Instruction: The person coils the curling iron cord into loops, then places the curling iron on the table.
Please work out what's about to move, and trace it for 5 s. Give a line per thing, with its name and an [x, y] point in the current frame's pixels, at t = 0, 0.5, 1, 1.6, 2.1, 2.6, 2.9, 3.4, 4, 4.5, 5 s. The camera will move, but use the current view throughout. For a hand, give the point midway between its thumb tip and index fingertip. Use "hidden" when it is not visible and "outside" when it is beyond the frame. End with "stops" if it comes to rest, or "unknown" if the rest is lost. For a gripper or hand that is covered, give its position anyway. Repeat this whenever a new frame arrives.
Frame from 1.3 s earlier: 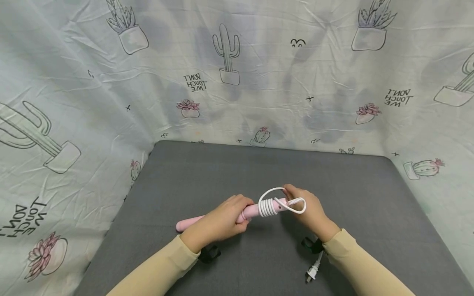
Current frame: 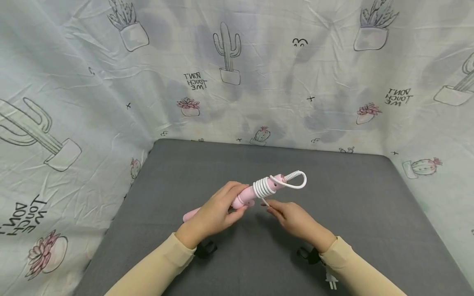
pink curling iron with white cord: [244, 196] [231, 179] [233, 180] [240, 193] [245, 207] [255, 219] [257, 220] [259, 220] [247, 200] [237, 191] [225, 178]
left hand: [245, 199] [233, 182] [232, 183] [239, 194] [246, 208] [254, 221] [256, 222] [259, 223] [249, 203] [239, 192] [226, 180]
right hand: [264, 211] [273, 216] [280, 219] [270, 219] [270, 200] [274, 186] [278, 183] [280, 188] [270, 206] [268, 207] [271, 215]

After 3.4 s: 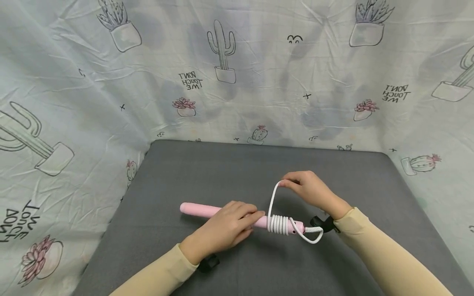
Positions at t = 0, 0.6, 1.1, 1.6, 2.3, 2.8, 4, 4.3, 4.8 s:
pink curling iron with white cord: [256, 220] [244, 200] [234, 191] [221, 178] [219, 177] [223, 187] [244, 225] [248, 226] [244, 209]
left hand: [256, 223] [245, 203] [235, 191] [222, 180] [219, 179] [225, 189] [247, 231] [247, 231] [244, 213]
right hand: [277, 188] [267, 206] [266, 206] [269, 215] [266, 225] [271, 218] [264, 174] [270, 177] [269, 196]

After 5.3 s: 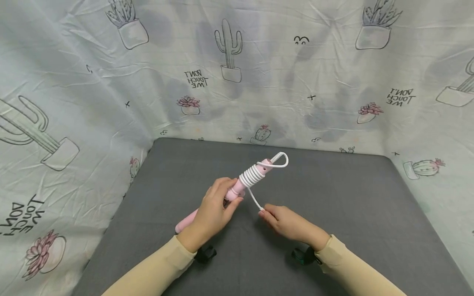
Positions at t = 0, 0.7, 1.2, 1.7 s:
pink curling iron with white cord: [235, 192] [236, 191] [248, 213] [253, 223]
left hand: [237, 192] [238, 191] [251, 222] [253, 228]
right hand: [262, 220] [259, 217] [260, 209] [267, 205]

